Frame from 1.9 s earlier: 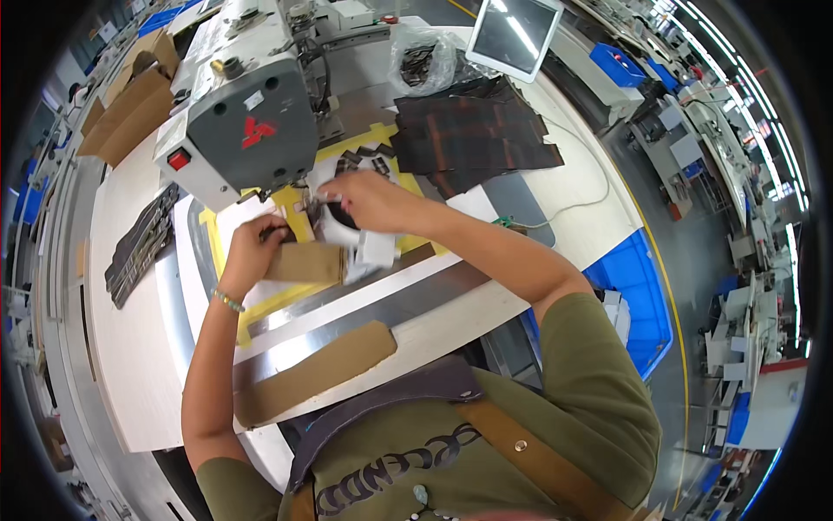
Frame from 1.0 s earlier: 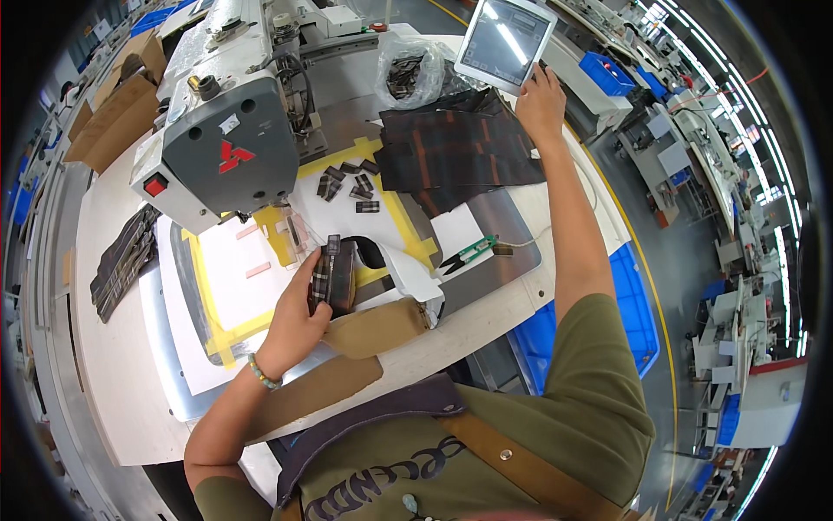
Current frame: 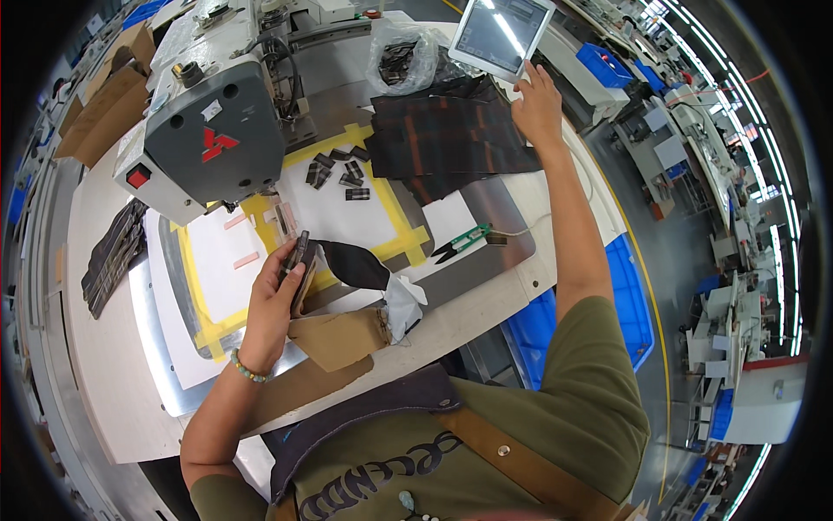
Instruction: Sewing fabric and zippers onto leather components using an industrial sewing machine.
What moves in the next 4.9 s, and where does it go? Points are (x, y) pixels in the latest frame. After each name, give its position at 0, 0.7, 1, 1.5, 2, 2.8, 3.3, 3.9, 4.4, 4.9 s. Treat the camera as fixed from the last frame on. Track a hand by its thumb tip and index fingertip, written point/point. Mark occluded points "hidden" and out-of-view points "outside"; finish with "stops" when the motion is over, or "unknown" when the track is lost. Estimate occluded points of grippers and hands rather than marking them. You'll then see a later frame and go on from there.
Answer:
sewn plaid zipper assembly with tan and white panels: (346, 294) (333, 294) (335, 300) (338, 316) (324, 306) (307, 308) (318, 318) (324, 314) (332, 315) (318, 320)
green thread snips: (462, 242) (462, 242) (445, 250) (362, 223) (482, 201) (320, 230) (374, 226) (450, 227) stops
small plaid fabric tab: (496, 238) (496, 238) (496, 238) (496, 238) (496, 238) hidden hidden (532, 292) (544, 289) (541, 279)
left hand: (302, 264)/(303, 241) (301, 275)/(294, 243) (309, 281)/(304, 249) (319, 296)/(315, 257) (298, 289)/(297, 248) (290, 290)/(290, 255) (306, 302)/(309, 263) (310, 298)/(310, 260) (317, 300)/(319, 265) (294, 296)/(292, 276)
right hand: (522, 99)/(519, 87) (478, 165)/(468, 148) (458, 269)/(450, 253) (349, 206)/(347, 195) (444, 159)/(438, 167) (318, 245)/(313, 236) (372, 234)/(373, 221) (521, 281)/(532, 266) (544, 278)/(547, 265) (538, 282)/(548, 276)

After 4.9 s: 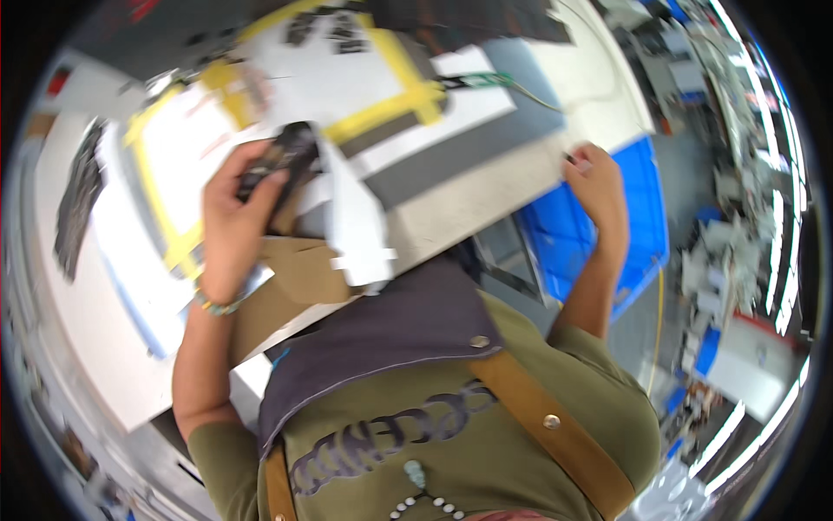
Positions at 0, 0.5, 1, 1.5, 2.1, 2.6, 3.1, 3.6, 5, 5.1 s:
sewn plaid zipper assembly with tan and white panels: (310, 202) (323, 202) (315, 204) (317, 205) (307, 191) (307, 191) (342, 151) (669, 211) hidden hidden
stack of tan fabric strips: (267, 317) (267, 317) (267, 317) (267, 317) (267, 317) (267, 317) (267, 317) (267, 317) (272, 219) (277, 217)
small plaid fabric tab: (570, 159) (478, 56) (361, 28) stops
left hand: (277, 176)/(273, 153) (293, 175)/(290, 152) (281, 178)/(287, 151) (282, 178)/(286, 154) (288, 160)/(287, 143) (280, 158)/(279, 140) (285, 167)/(288, 144) (298, 287)/(305, 241) (194, 252)/(179, 224) (217, 234)/(206, 203)
right hand: (567, 162)/(577, 157) (487, 60)/(480, 51) (316, 156)/(318, 133) (318, 149)/(320, 135) (293, 121)/(277, 108) (297, 123)/(274, 117) (365, 76)/(338, 63) (711, 168)/(714, 157) (340, 157)/(331, 147) (341, 159)/(331, 148)

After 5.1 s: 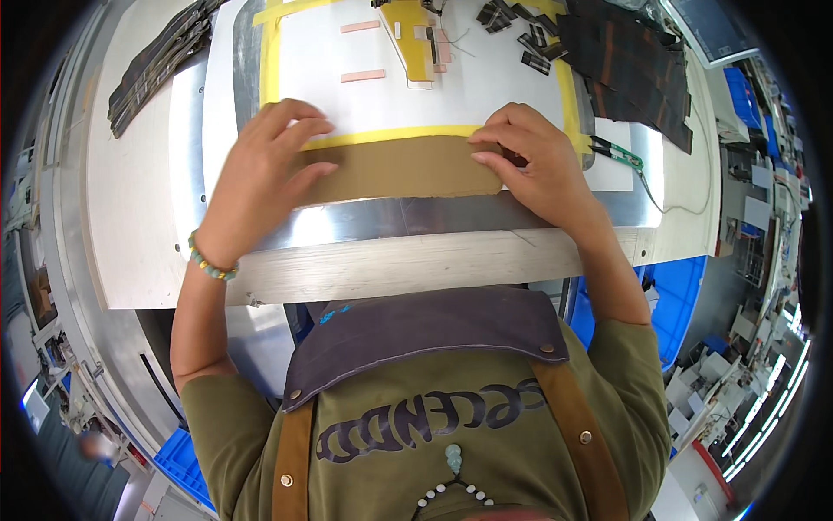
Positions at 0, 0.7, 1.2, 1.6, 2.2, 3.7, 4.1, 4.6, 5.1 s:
single tan fabric strip: (391, 167) (398, 173) (415, 177) (405, 167) (351, 138) (336, 61) (334, 58) (298, 66) (302, 67)
stack of tan fabric strips: (388, 178) (396, 189) (406, 190) (385, 184) (376, 181) stops
left hand: (319, 166)/(325, 129) (436, 153)/(435, 144) (440, 157)/(443, 147) (423, 146)/(415, 139) (310, 125)/(308, 102) (369, 40)/(354, 41) (371, 32)/(354, 36) (379, 40)/(353, 44) (234, 62)/(225, 44)
right hand: (482, 159)/(478, 144) (480, 156)/(480, 147) (478, 165)/(480, 155) (494, 137)/(494, 133) (460, 126)/(461, 123) (465, 61)/(462, 49) (461, 61)/(455, 50) (450, 85)/(429, 63) (463, 82)/(444, 66)

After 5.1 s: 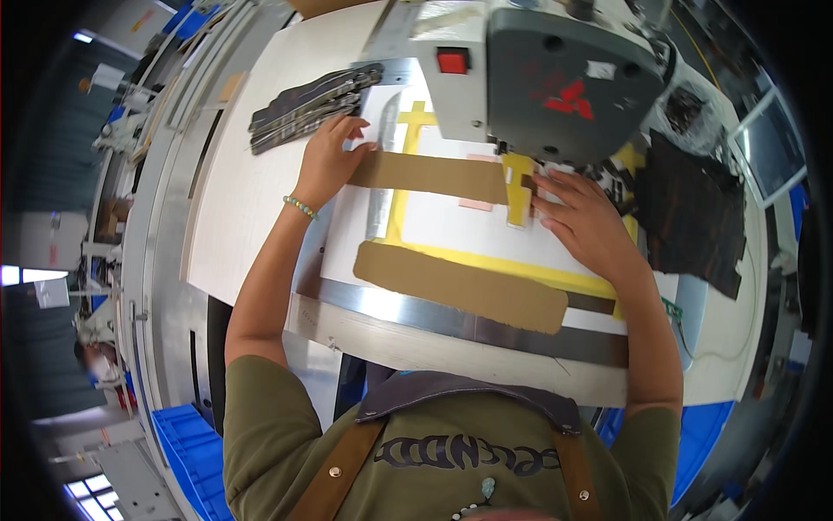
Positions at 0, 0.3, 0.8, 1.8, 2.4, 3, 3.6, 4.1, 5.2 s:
plaid zipper strip: hidden (320, 89) (327, 90) (421, 256) (441, 260) (434, 229) (449, 175) (455, 177) (456, 172)
left hand: (370, 144)/(365, 125) (320, 97)/(319, 85) (327, 93)/(321, 89) (447, 245)/(452, 232) (483, 270)/(475, 261) (424, 205)/(424, 206) (461, 157)/(456, 155) (458, 175)/(469, 159) (443, 198)/(476, 187)
right hand: (547, 223)/(536, 205) (549, 220)/(535, 201) (551, 222)/(537, 202) (486, 253)/(490, 251) (481, 258)/(491, 256) (512, 246)/(512, 248) (561, 204)/(556, 196) (545, 230)/(530, 207) (542, 232)/(532, 203)

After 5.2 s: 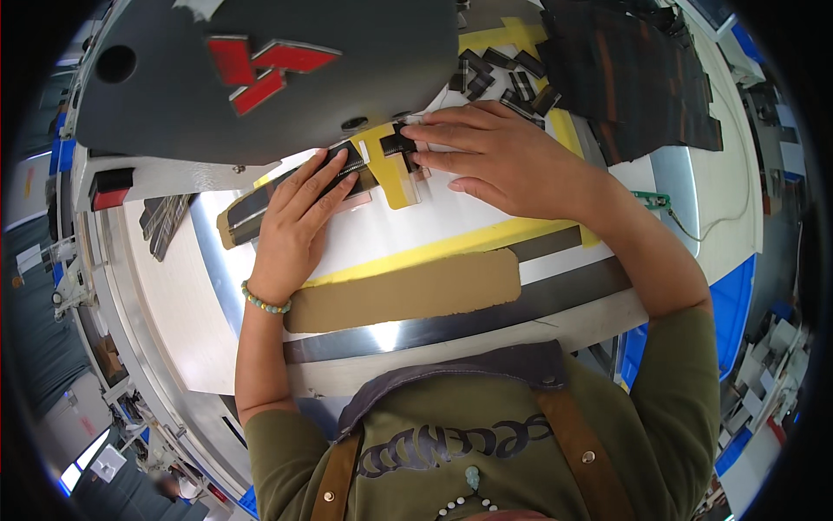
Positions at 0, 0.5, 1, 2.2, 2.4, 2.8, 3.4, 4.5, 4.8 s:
plaid zipper strip: (319, 176) (320, 177) (318, 181) (318, 182) (318, 182) (319, 182) (318, 185) (315, 188) (304, 194)
left hand: (327, 205)/(352, 175) (323, 204)/(352, 176) (324, 208)/(351, 176) (331, 209)/(349, 176) (333, 207)/(347, 177) (332, 208)/(348, 176) (332, 210)/(351, 174) (329, 219)/(347, 190) outside
right hand: (454, 185)/(424, 158) (453, 187)/(423, 161) (457, 175)/(429, 148) (460, 163)/(437, 142) (457, 167)/(436, 143) (450, 177)/(423, 151) (452, 175)/(425, 156) (465, 156)/(446, 139) (559, 98)/(538, 77)

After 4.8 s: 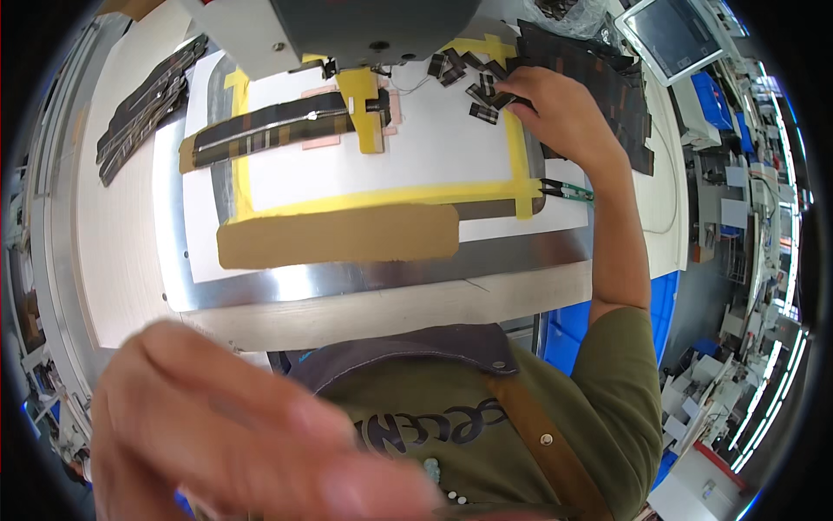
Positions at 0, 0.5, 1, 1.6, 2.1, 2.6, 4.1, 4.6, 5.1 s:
small plaid fabric tab: (502, 99) (504, 103) (394, 160) (384, 152) (385, 162) (380, 160) (376, 107) stops
left hand: (250, 478)/(238, 496) (321, 277)/(338, 219) (379, 165)/(381, 161) (364, 151)/(367, 147) (370, 164)/(373, 157) (364, 152)/(375, 150) (351, 148)/(364, 115) (358, 159)/(369, 112) (358, 160)/(368, 114)
right hand: (516, 100)/(504, 81) (498, 116)/(495, 95) (405, 167)/(389, 132) (395, 165)/(393, 149) (394, 167)/(392, 159) (390, 159)/(386, 164) (383, 102)/(393, 109) (381, 104)/(392, 110) (394, 155)/(387, 116)

